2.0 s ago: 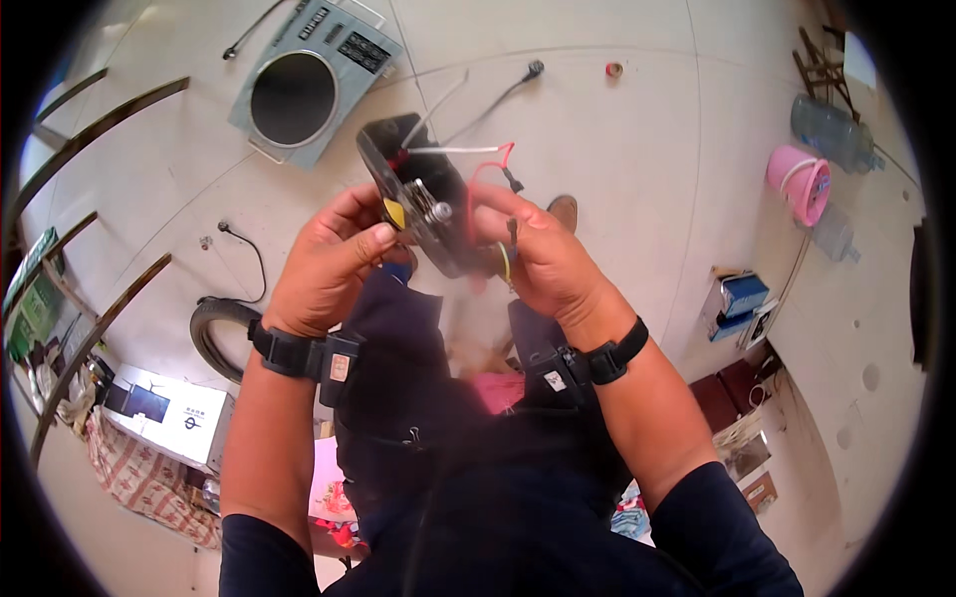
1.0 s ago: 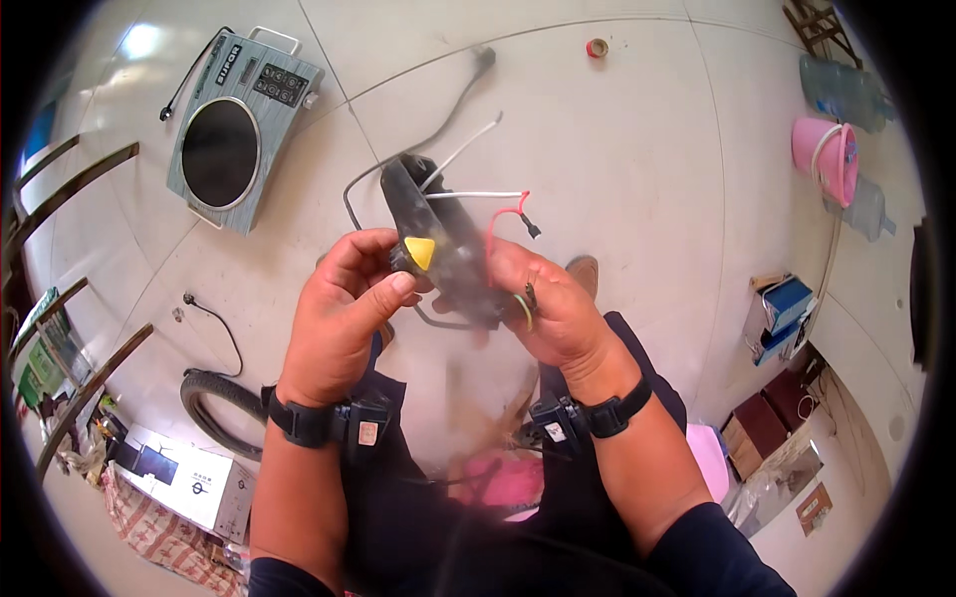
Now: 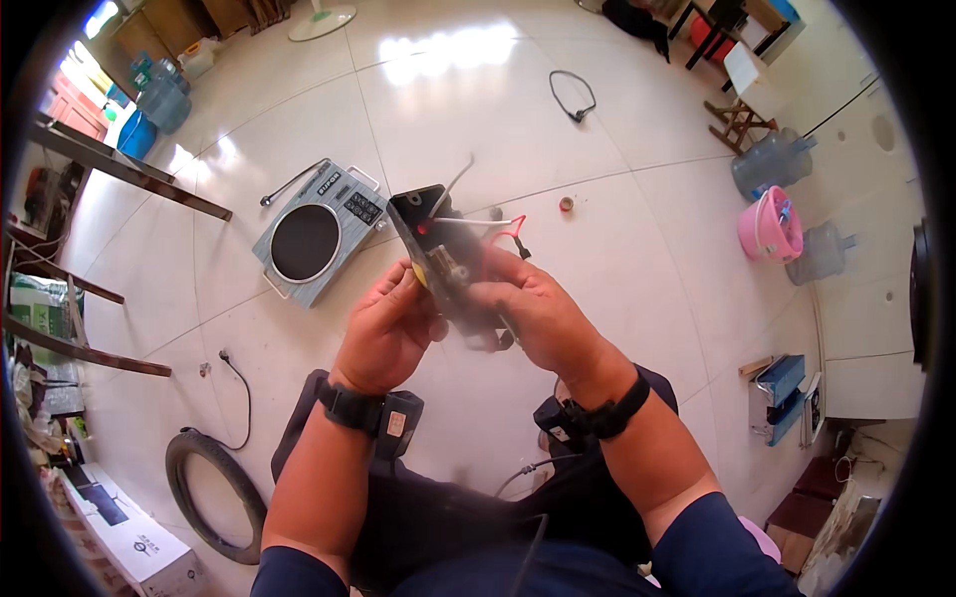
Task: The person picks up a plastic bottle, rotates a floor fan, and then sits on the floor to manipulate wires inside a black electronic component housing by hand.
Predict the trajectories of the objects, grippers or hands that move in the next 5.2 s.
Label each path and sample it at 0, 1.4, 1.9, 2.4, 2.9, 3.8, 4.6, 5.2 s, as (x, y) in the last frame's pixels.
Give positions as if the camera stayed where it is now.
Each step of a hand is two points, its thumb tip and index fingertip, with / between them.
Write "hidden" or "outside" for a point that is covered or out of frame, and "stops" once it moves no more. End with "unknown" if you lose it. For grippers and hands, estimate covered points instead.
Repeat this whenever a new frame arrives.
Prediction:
left hand: (409, 270)/(438, 257) (437, 288)/(443, 258) (421, 274)/(451, 270) (425, 274)/(449, 266) (414, 270)/(447, 271) (431, 282)/(446, 259) (418, 272)/(452, 272) (419, 271)/(453, 268)
right hand: (474, 293)/(450, 250) (484, 311)/(464, 262) (480, 313)/(463, 266) (481, 311)/(463, 266) (482, 307)/(465, 265) (482, 306)/(467, 262) (484, 304)/(463, 267) (490, 302)/(460, 265)

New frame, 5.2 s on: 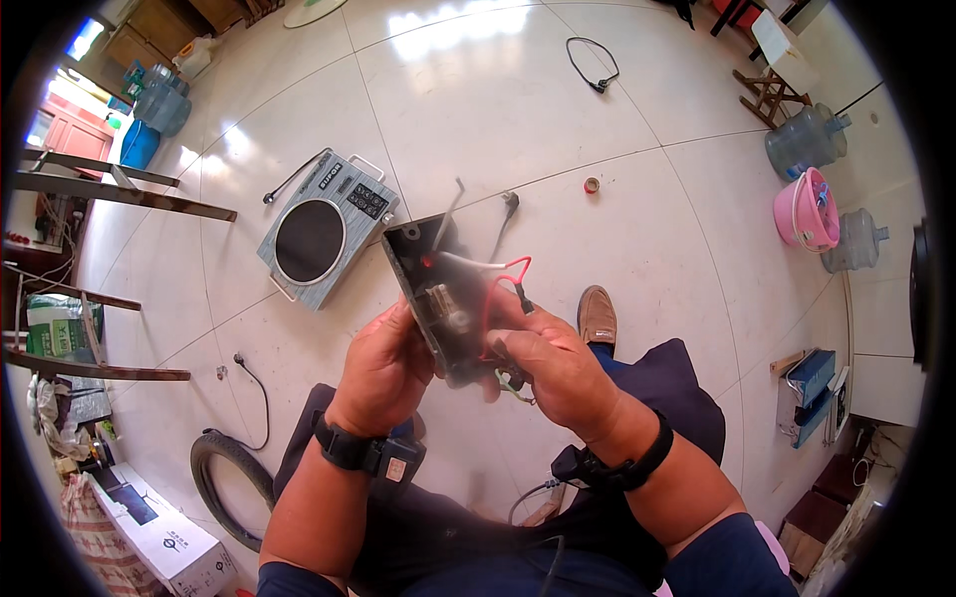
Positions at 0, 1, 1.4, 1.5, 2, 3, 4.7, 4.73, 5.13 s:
black component housing with wires: (444, 301) (422, 303) (413, 310) (412, 309) (414, 305) (397, 300) (404, 298) stops
left hand: (410, 295)/(451, 287) (396, 292)/(449, 285) (338, 292)/(429, 264) (343, 293)/(424, 260) (398, 331)/(406, 264) (369, 311)/(387, 260) (376, 287)/(401, 260) stops
right hand: (492, 337)/(459, 286) (479, 388)/(458, 277) (473, 386)/(450, 287) (472, 386)/(450, 292) (492, 360)/(483, 316) (531, 330)/(518, 325) (508, 347)/(493, 320) (508, 346)/(492, 317) (510, 351)/(502, 343)

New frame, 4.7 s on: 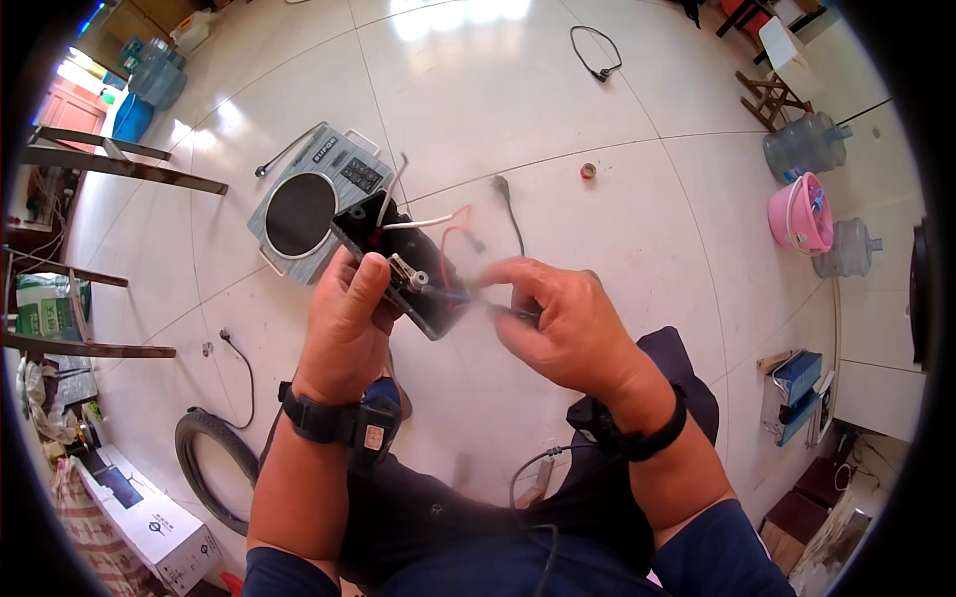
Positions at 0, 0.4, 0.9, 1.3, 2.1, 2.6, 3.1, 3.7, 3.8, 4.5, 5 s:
black component housing with wires: (402, 264) (405, 263) (396, 263) (405, 271) (416, 279) stops
left hand: (374, 252)/(400, 228) (377, 248)/(402, 227) (352, 243)/(405, 232) (371, 265)/(403, 231) unknown
right hand: (506, 320)/(491, 290) (506, 326)/(498, 318) (506, 321)/(478, 307) (502, 312)/(490, 303) (519, 292)/(500, 282) (506, 298)/(487, 255) (519, 278)/(490, 261) (517, 285)/(491, 263) (515, 284)/(490, 261) (509, 295)/(484, 277) (507, 294)/(483, 278)

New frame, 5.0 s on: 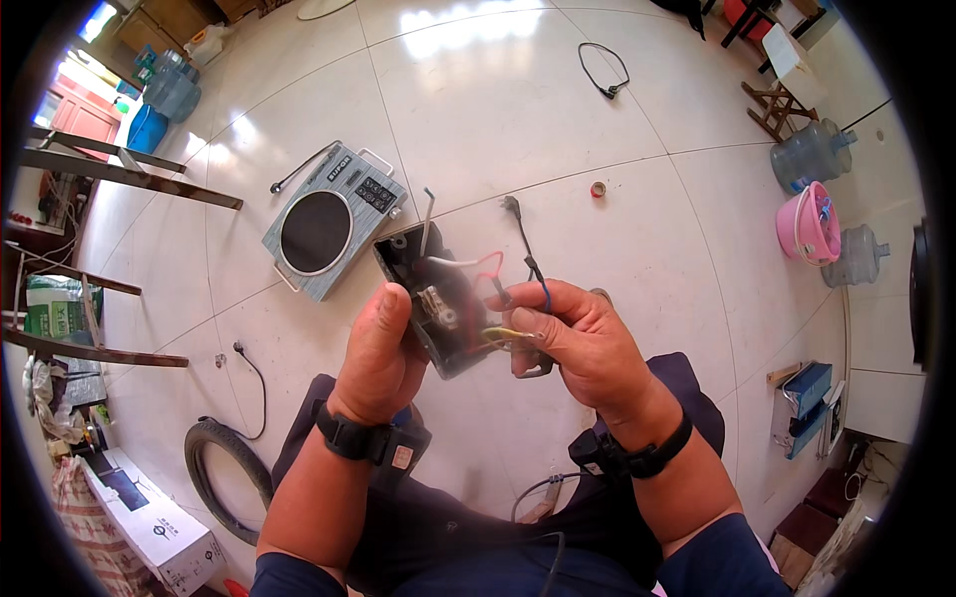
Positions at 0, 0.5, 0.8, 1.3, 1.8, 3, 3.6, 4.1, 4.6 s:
black component housing with wires: (435, 298) (433, 297) (433, 296) (433, 296) (433, 296) (446, 304) (452, 292) (453, 290) (461, 289)
left hand: (387, 284)/(447, 262) (388, 280)/(450, 269) (386, 281)/(453, 267) (382, 279)/(450, 266) (383, 277)/(447, 267) (398, 292)/(441, 259) (418, 292)/(390, 241) (421, 300)/(418, 283) (440, 308)/(440, 293)
right hand: (517, 315)/(494, 300) (517, 317)/(495, 301) (516, 318)/(493, 305) (515, 320)/(489, 306) (514, 321)/(491, 307) (496, 322)/(475, 316) (500, 316)/(485, 292) (496, 318)/(493, 289) (506, 314)/(497, 286)

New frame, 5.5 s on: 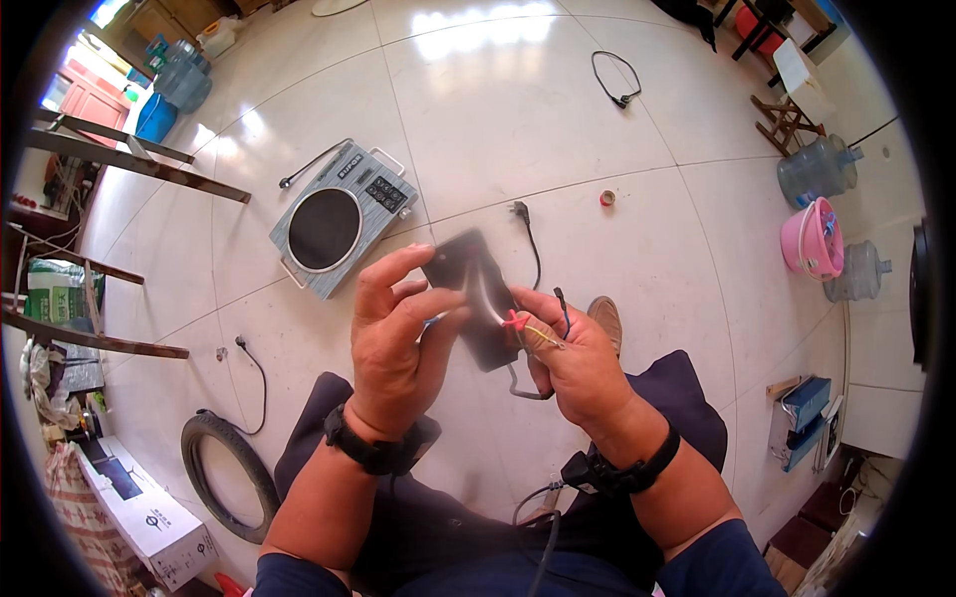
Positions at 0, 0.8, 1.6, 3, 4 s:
black component housing with wires: (475, 298) (467, 314) (471, 304) (448, 292) (443, 305)
left hand: (457, 309)/(457, 298) (419, 293)/(439, 277) (414, 297)/(397, 241) (427, 300)/(443, 251) (420, 348)/(440, 266)
right hand: (519, 321)/(505, 298) (504, 330)/(489, 309) (510, 319)/(491, 311) (503, 337)/(512, 332) (520, 362)/(515, 334)

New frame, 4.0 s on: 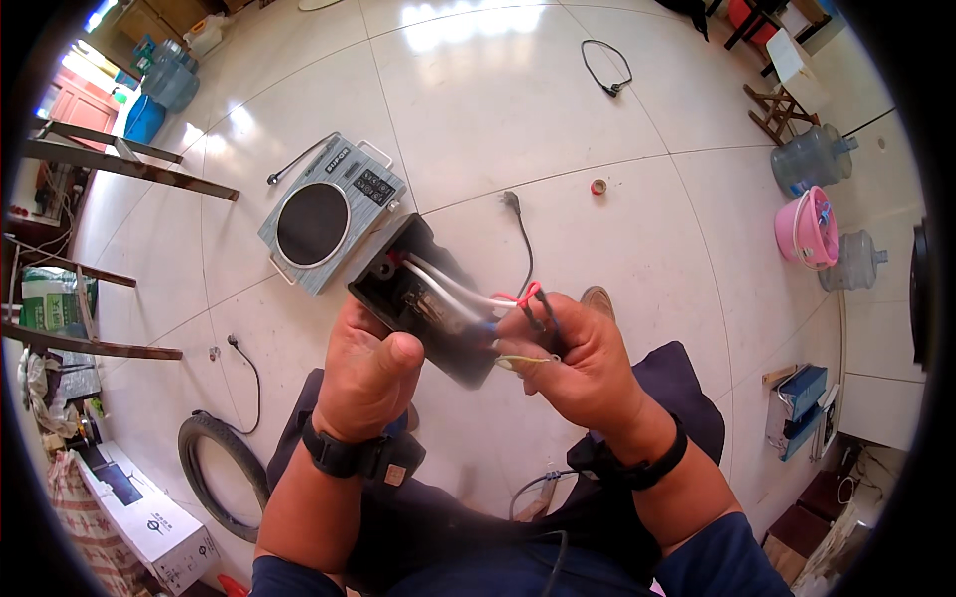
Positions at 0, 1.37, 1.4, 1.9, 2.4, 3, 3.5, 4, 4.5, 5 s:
black component housing with wires: (427, 298) (431, 301) (432, 301) (481, 283) (485, 285) (463, 267) (459, 285) (439, 296) (456, 292) (486, 278)
left hand: (402, 344)/(424, 258) (392, 277)/(441, 274) (391, 275)/(443, 275) (426, 281)/(426, 270) (457, 313)/(438, 278) (431, 296)/(428, 265) (417, 286)/(442, 259) (406, 301)/(429, 262) (405, 293)/(428, 252) (475, 328)/(450, 250)
right hand: (509, 356)/(504, 327) (494, 361)/(494, 338) (493, 360)/(493, 338) (534, 296)/(525, 301) (542, 286)/(538, 296) (509, 342)/(513, 319) (501, 365)/(498, 364) (497, 381)/(482, 373) (491, 385)/(472, 370) (525, 326)/(513, 293)

